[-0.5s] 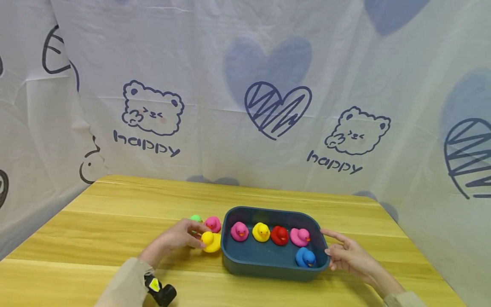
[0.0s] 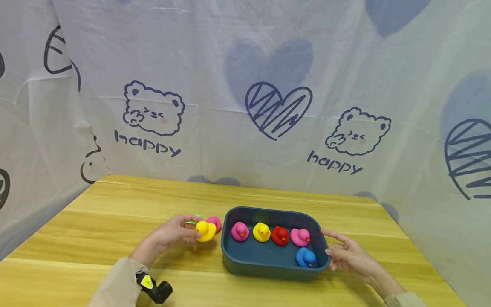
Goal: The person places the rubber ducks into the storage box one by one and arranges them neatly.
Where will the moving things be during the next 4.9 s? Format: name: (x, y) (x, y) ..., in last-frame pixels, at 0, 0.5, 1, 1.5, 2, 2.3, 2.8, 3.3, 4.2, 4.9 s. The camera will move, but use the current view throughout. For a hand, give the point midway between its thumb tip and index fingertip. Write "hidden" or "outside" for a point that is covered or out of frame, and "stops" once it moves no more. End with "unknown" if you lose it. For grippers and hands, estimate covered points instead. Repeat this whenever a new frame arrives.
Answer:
yellow rubber duck: (205, 231) (212, 217) (227, 214) (246, 213) (263, 219) (269, 225) (277, 235) (283, 246) (285, 256) (284, 256)
left hand: (204, 226) (210, 213) (223, 204) (240, 206) (256, 211) (262, 217) (270, 226) (276, 235) (274, 246) (273, 241)

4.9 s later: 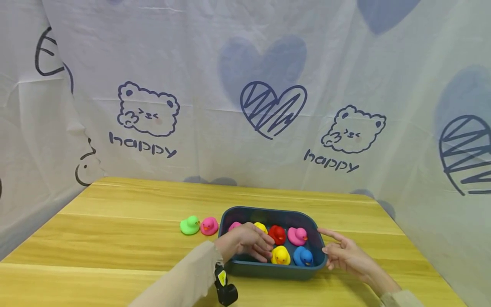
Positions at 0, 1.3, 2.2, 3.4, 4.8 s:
left hand: (270, 240) (252, 221) (219, 213) (192, 211) (196, 218)

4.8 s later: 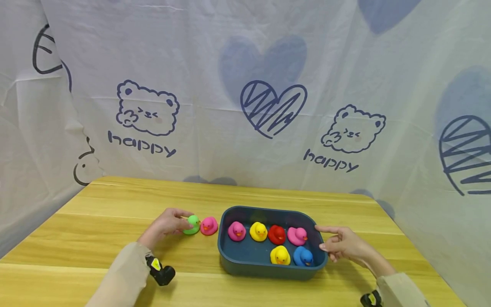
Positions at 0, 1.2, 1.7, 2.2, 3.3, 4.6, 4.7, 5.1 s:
green rubber duck: (192, 225) (195, 216) (203, 210) (214, 207) (245, 217) (262, 242) (262, 243) (263, 247)
left hand: (195, 218) (198, 210) (206, 204) (215, 201) (241, 209) (258, 231) (258, 232) (258, 236)

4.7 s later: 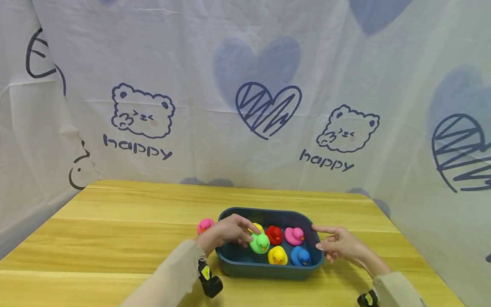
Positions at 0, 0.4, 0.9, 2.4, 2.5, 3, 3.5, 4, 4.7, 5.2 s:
green rubber duck: (259, 243) (260, 247) (260, 252) stops
left hand: (255, 233) (255, 236) (254, 242) (247, 228) (245, 227) (238, 219) (224, 210) (210, 208) (204, 211) (201, 216)

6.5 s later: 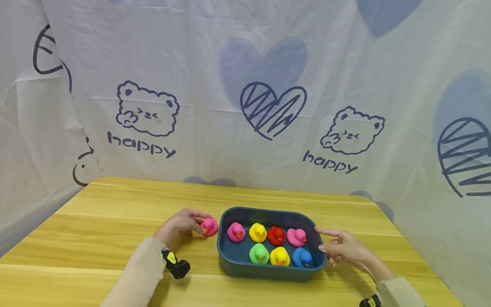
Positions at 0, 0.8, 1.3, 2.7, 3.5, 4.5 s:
pink rubber duck: (209, 227) (207, 221) (209, 214) (236, 215) (241, 233) (240, 252)
left hand: (209, 221) (208, 215) (211, 208) (234, 205) (241, 223) (243, 240)

